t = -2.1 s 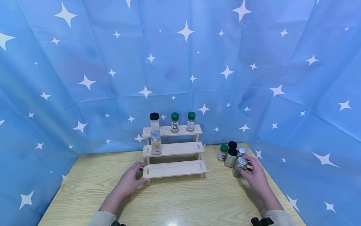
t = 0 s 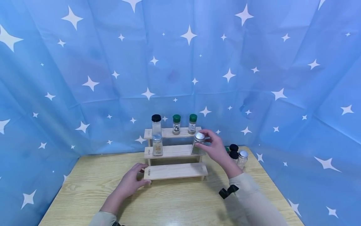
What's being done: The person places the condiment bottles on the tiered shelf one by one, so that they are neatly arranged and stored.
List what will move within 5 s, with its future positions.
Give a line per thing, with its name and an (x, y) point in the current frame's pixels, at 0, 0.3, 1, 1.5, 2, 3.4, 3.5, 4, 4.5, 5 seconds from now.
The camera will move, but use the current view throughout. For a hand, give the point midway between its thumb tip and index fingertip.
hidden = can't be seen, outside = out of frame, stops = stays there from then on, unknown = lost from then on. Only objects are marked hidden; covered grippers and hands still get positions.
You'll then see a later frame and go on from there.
silver-lidded glass jar of green herbs: (197, 144) (189, 143) (180, 143) stops
right hand: (201, 139) (192, 138) (182, 138) (180, 138) (181, 138) (229, 151) (232, 151) (236, 153) (235, 155) (237, 152)

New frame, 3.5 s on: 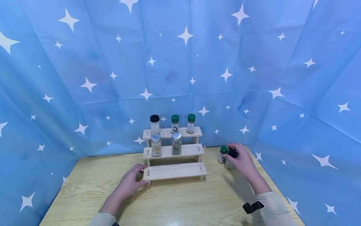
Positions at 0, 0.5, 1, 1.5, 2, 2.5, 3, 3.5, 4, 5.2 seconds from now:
black-lidded jar of pale green spice: (230, 160) (230, 160) (230, 160) (231, 159) (231, 156) (223, 152) (211, 147) (198, 144) (194, 143) (194, 143)
right hand: (230, 151) (235, 153) (234, 154) (236, 151) (234, 147) (227, 143) (213, 139) (201, 136) (195, 135) (210, 139)

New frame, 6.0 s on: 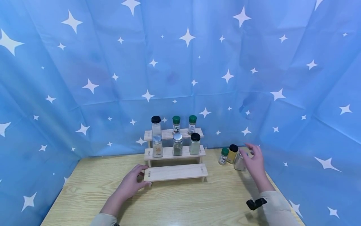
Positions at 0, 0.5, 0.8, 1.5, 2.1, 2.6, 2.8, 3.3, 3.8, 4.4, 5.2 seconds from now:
silver-lidded glass jar of off-white powder: (240, 162) (241, 161) (241, 161) (241, 163) (235, 162) (222, 161) (216, 162) (202, 163) (182, 166) (166, 166) (157, 168)
right hand: (247, 147) (247, 152) (247, 153) (246, 155) (239, 155) (227, 154) (220, 155) (205, 156) (184, 160) (166, 161) (157, 163)

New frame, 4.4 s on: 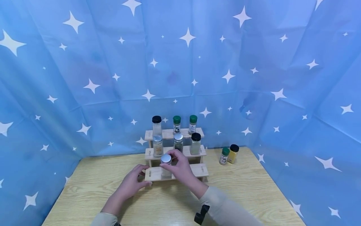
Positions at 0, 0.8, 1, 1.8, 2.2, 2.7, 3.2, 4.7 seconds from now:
silver-lidded glass jar of off-white powder: (166, 166) (158, 168) stops
right hand: (167, 160) (158, 163) (158, 163) (175, 163) (199, 158) (228, 153) (230, 152) (225, 152)

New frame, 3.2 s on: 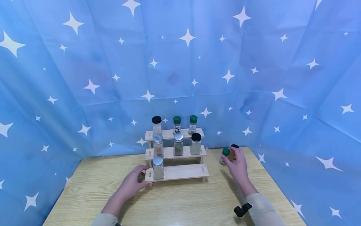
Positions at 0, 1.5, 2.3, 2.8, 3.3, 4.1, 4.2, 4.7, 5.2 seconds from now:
small green-capped spice bottle: (225, 156) (221, 157) (207, 160) (192, 164) (182, 167) (179, 167) stops
right hand: (230, 152) (225, 152) (210, 154) (195, 158) (184, 161) (180, 163) (180, 163) (183, 164) (197, 164)

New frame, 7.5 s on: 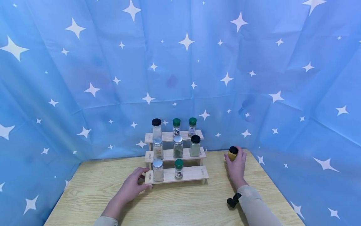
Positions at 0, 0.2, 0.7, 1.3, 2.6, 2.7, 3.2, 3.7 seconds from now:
black-lidded jar of yellow spice: (232, 155) (232, 155) (232, 156) (224, 156) (200, 165) (199, 165) stops
right hand: (235, 151) (236, 151) (235, 153) (226, 153) (202, 163) stops

